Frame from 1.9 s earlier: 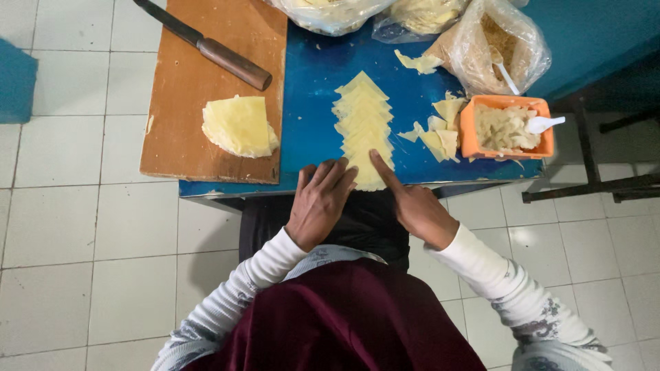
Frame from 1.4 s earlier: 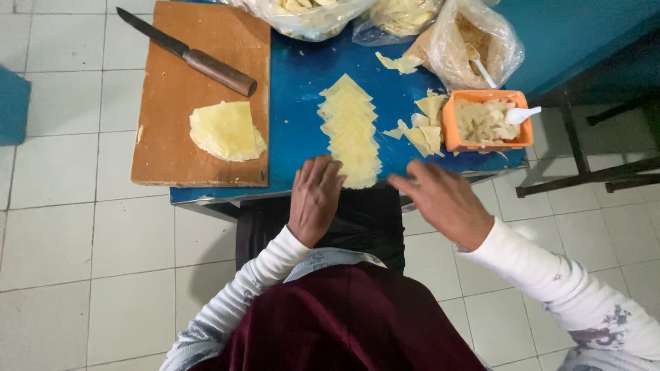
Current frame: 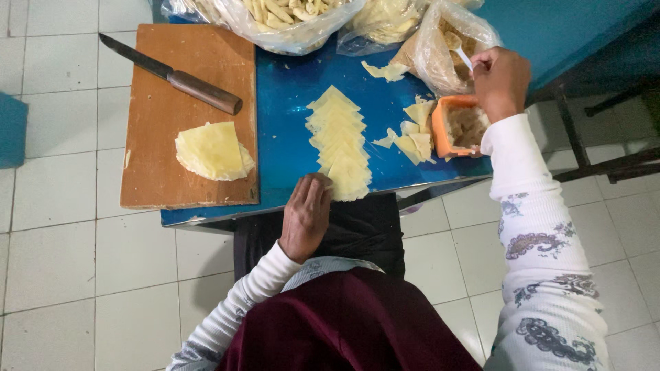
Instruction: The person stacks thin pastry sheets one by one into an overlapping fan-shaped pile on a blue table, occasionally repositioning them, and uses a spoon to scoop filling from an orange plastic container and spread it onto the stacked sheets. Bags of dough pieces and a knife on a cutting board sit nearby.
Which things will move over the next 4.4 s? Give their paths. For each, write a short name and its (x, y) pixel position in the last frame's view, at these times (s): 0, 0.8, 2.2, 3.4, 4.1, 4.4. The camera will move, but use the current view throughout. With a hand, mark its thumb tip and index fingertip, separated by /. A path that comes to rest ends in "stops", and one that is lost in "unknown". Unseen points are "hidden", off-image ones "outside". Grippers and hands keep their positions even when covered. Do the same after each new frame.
small white plastic spoon: (464, 58) (369, 179) hidden (458, 74) stops
left hand: (327, 192)/(327, 183) (332, 192)/(326, 179) (334, 185)/(333, 164) (336, 197)/(338, 187) (332, 188)/(336, 182) (341, 188)/(336, 181)
right hand: (473, 55)/(471, 54) (398, 187)/(392, 180) (452, 92)/(446, 80) (355, 197)/(357, 183) (348, 191)/(351, 181) (347, 189)/(349, 180)

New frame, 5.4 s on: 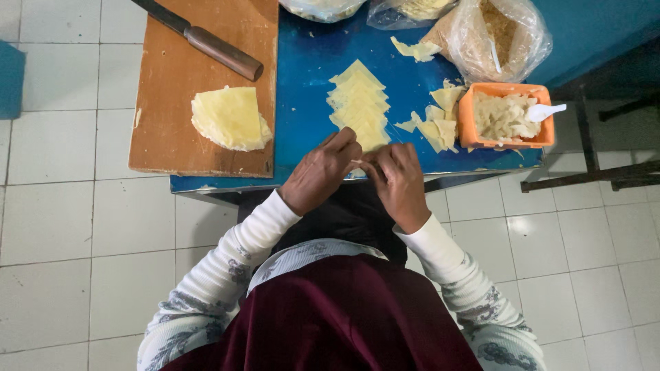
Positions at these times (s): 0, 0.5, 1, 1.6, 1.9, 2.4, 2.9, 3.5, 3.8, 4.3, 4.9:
thin yellow pastry sheet: (360, 160) (357, 153) (353, 145) (389, 122) hidden hidden hidden hidden hidden hidden hidden
torn pastry scrap: (415, 49) (415, 49) (415, 49) (415, 49) (415, 49) (396, 62) (357, 148) (354, 182) hidden hidden hidden
left hand: (358, 164)/(352, 157) (356, 172)/(354, 155) (356, 190)/(360, 160) (355, 186)/(360, 160) (356, 185)/(359, 158) (353, 172)/(354, 147) (352, 157)/(348, 143) (344, 180)/(341, 177) (312, 152)/(313, 142) (341, 161)/(342, 147) (340, 158)/(345, 141)
right hand: (362, 164)/(369, 158) (383, 169)/(365, 145) (366, 150)/(357, 121) (398, 122)/(395, 81) outside (400, 63)/(406, 56) (366, 148)/(361, 146) (383, 132)/(382, 133) (376, 166)/(368, 142) (370, 171)/(356, 134) (367, 168)/(355, 132)

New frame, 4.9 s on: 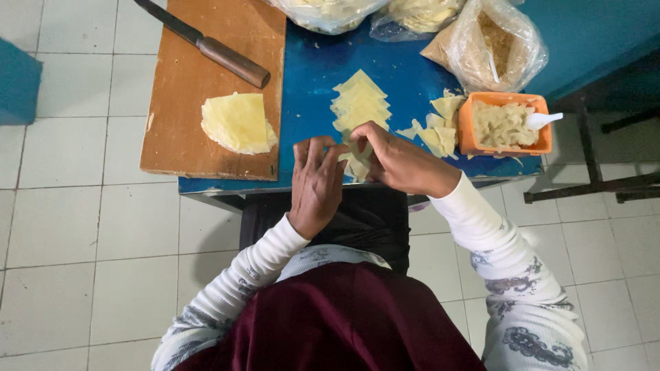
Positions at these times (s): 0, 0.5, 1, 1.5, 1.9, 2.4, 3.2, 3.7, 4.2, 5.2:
small white plastic spoon: (492, 65) (492, 65) (499, 58) (505, 52) (496, 56) (493, 77) (385, 162) (386, 167) (420, 138) (494, 76)
left hand: (343, 164)/(348, 148) (349, 182)/(359, 165) (361, 165)/(360, 157) (350, 175)/(336, 162) (348, 171)/(339, 163) (349, 174)/(339, 165) (345, 168)/(342, 166) (346, 175)/(350, 166) (345, 167)/(346, 167) (349, 171)/(352, 157)
right hand: (369, 174)/(357, 139) (398, 151)/(382, 119) (490, 56)/(496, 52) (508, 56)/(504, 49) (495, 50)/(495, 43) (505, 91)/(499, 81) (414, 174)/(401, 160) (416, 179)/(407, 165) (506, 53)/(508, 48) (387, 164)/(392, 160)

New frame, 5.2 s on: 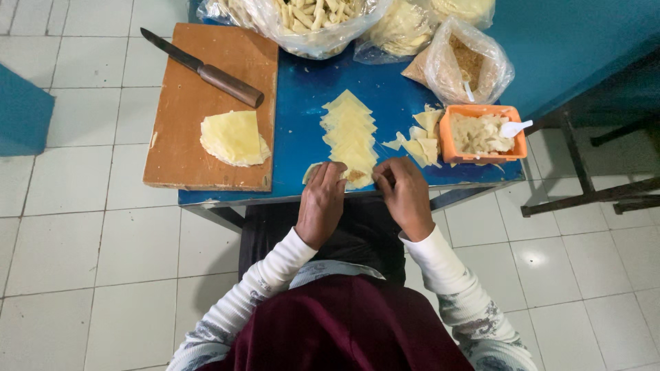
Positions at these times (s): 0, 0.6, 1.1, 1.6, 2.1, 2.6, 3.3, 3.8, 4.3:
left hand: (342, 181)/(343, 168) (348, 182)/(346, 168) (353, 193)/(347, 171) (349, 185)/(349, 177) (347, 170)/(349, 167) stops
right hand: (377, 175)/(382, 171) (377, 178)/(379, 163) (371, 186)/(367, 166) (367, 170)/(372, 157) (364, 174)/(362, 167) (356, 175)/(362, 169) (356, 181)/(363, 170) (359, 174)/(361, 167) (359, 176)/(363, 167)

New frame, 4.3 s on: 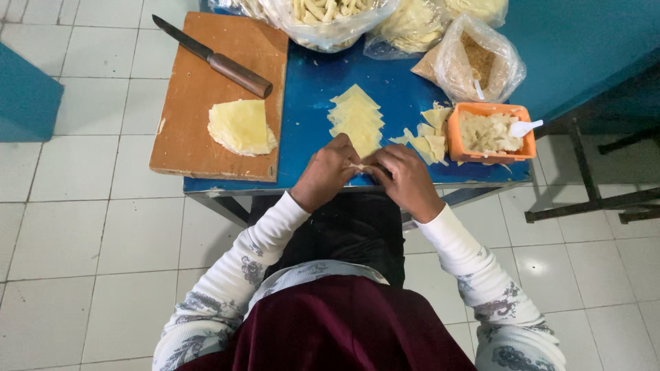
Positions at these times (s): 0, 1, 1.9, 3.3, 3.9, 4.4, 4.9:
small white plastic spoon: (478, 90) (478, 90) (478, 90) hidden (489, 69) (493, 78) (444, 102)
left hand: (355, 167)/(355, 161) (360, 161)/(356, 158) (345, 193)/(355, 170) (345, 186)/(355, 171) (345, 186)/(354, 171) (347, 176)/(351, 164) (344, 165)/(335, 156)
right hand: (366, 171)/(370, 162) (365, 163)/(368, 154) (374, 165)/(360, 136) (493, 34)/(498, 35) (500, 73)/(495, 72) (500, 79)/(497, 74) (466, 114)/(459, 111)

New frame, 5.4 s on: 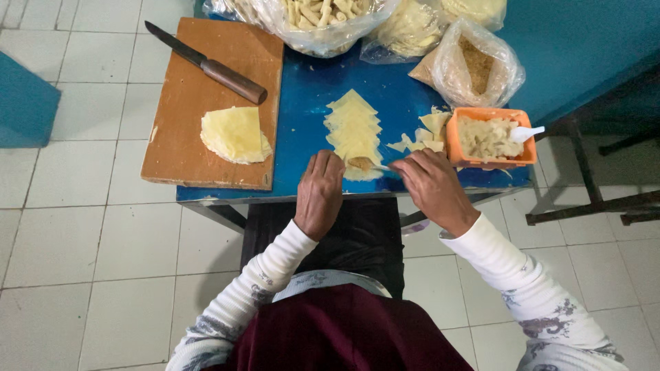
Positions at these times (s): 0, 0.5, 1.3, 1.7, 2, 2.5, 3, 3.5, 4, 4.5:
small white plastic spoon: (377, 166) (379, 168) (479, 93) stops
thin yellow pastry sheet: (360, 161) (360, 161) (360, 161) (361, 163) (358, 167) (357, 161) (356, 164) (354, 161) (355, 154) (354, 146)
left hand: (337, 169)/(338, 168) (348, 165)/(346, 157) (348, 171)/(351, 160) (349, 172)/(352, 163) (355, 178)/(353, 172) (352, 162)/(353, 160) (356, 160)/(352, 160) (355, 156)/(354, 154) (353, 157)/(352, 151) (348, 165)/(352, 151)
right hand: (402, 176)/(395, 167) (411, 183)/(401, 169) (386, 189)/(380, 184) (370, 181)/(374, 161) (370, 170)/(369, 163) (365, 168)/(365, 160) (362, 166)/(366, 160) (362, 166)/(367, 159) (368, 163)/(365, 153) (378, 162)/(363, 138)

